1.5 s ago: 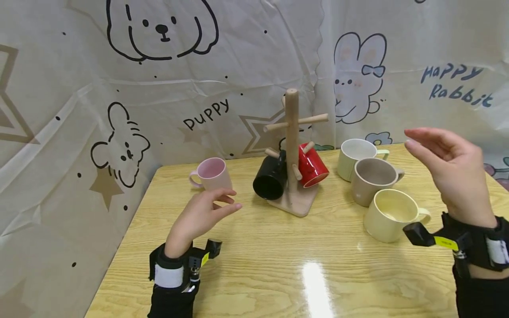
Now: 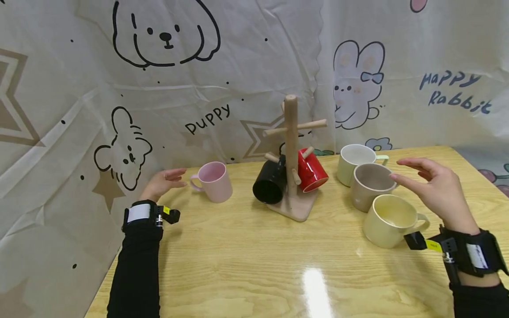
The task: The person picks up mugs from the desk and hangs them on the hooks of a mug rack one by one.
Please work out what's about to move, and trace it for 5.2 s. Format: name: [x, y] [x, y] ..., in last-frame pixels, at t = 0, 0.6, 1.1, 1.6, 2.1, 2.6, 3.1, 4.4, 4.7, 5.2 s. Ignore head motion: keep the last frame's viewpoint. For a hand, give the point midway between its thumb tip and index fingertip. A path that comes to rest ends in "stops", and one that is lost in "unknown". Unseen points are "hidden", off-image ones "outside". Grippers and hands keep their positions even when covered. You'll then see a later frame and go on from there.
pink mug: [215, 182] [218, 182] [222, 193] [263, 206] [295, 216] [298, 225] [303, 224] [313, 202] [311, 201] [305, 200]
left hand: [184, 175] [196, 176] [196, 183] [232, 192] [261, 200] [265, 205] [268, 205] [240, 209] stops
right hand: [385, 168] [377, 171] [375, 171] [374, 172] [372, 172] [364, 173] [295, 210] [309, 192] [308, 192] [302, 193]

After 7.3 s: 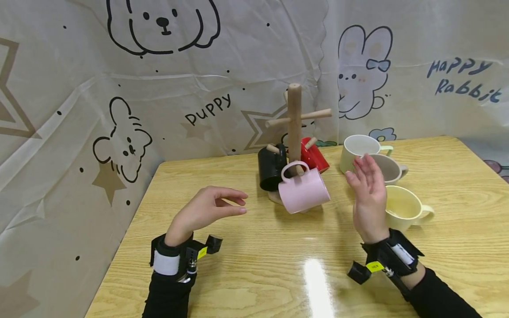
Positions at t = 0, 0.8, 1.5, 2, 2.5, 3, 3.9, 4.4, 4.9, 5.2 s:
pale yellow mug: [400, 209] [400, 209] [398, 205] [373, 184] [300, 197] [283, 213] [281, 209] [284, 207] [280, 200] [256, 162]
left hand: [242, 201] [242, 201] [241, 202] [241, 202] [239, 201] [238, 201] [265, 189] [284, 194] [277, 186] [252, 155]
right hand: [344, 164] [413, 193] [418, 200] [399, 181] [328, 186] [309, 197] [306, 198] [307, 195] [312, 186] [327, 175]

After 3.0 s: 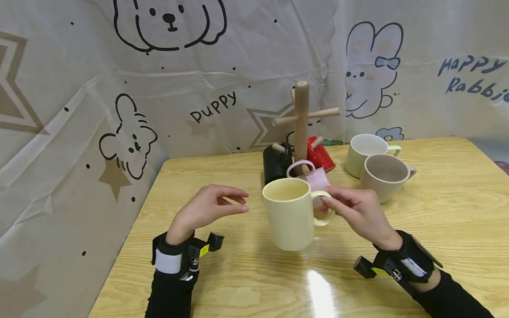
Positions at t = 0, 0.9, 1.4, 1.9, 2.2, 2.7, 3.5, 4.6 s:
pale yellow mug: [289, 213] [287, 208] [289, 207] [286, 199] [262, 161] [254, 143] [269, 143] [278, 142]
left hand: [243, 200] [271, 188] [290, 194] [283, 185] [258, 154] [246, 137] [260, 137] [268, 140]
right hand: [315, 197] [312, 197] [312, 195] [318, 186] [334, 174] [332, 177] [329, 179] [326, 182]

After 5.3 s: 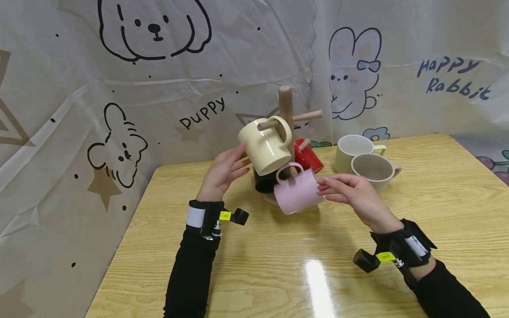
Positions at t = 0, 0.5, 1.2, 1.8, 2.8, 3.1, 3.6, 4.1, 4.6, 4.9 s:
pink mug: [298, 192] [298, 192] [298, 192] [298, 192] [272, 193] [265, 191] stops
pale yellow mug: [265, 146] [265, 146] [265, 146] [265, 146] [263, 133] stops
left hand: [240, 146] [203, 162] [215, 187] [217, 192] [216, 193] stops
right hand: [316, 180] [337, 168] [333, 159] [305, 124] [292, 135] [286, 136] [285, 138] [379, 140] [385, 169] [383, 169]

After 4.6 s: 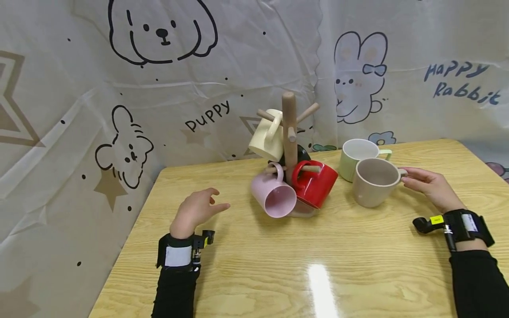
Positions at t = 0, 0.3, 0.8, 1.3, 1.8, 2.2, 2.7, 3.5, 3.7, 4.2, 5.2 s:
taupe mug: [375, 182] [376, 182] [390, 180] [361, 173] [300, 191] [292, 212] [285, 198] [279, 206] [281, 205] [270, 180] [272, 165]
left hand: [219, 198] [220, 198] [219, 198] [220, 198] [221, 198] [222, 197] [234, 187] [275, 186] [275, 185] [261, 169] [257, 159]
right hand: [390, 173] [388, 173] [402, 159] [388, 154] [334, 171] [320, 185] [317, 186] [310, 189] [310, 188] [326, 175] [318, 182]

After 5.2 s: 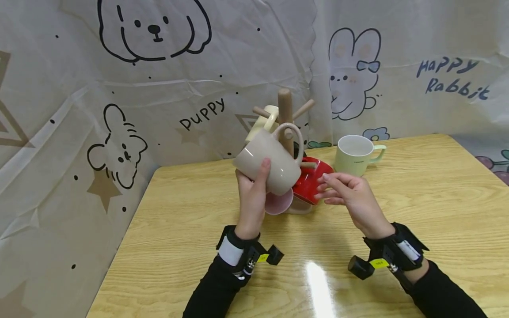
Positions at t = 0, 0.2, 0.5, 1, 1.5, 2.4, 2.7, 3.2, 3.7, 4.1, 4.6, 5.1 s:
pink mug: [278, 202] [278, 202] [278, 202] [278, 202] [278, 202] [278, 202] [278, 202] [278, 202] [266, 199] [255, 188] hidden hidden
pale yellow mug: [261, 124] [261, 124] [261, 124] [261, 124] [261, 124] [261, 124] [261, 124] [261, 124] [260, 127] [291, 120] [297, 121] [322, 137]
taupe mug: [269, 163] [273, 162] [277, 160] [285, 161] [288, 162] [287, 163] [287, 163] [287, 163] [282, 164] [265, 159] [256, 142] [261, 134]
wooden mug rack: [287, 141] [287, 141] [287, 141] [287, 141] [287, 141] [287, 141] [287, 141] [286, 136] [287, 137] [287, 144] [280, 152] [281, 151]
left hand: [253, 157] [257, 159] [264, 163] [267, 172] [254, 170] [215, 193] [214, 199] stops
right hand: [314, 179] [314, 180] [311, 182] [309, 184] [311, 183] [321, 137] [306, 107] [301, 115] [311, 120] [313, 130] [293, 134] [282, 134]

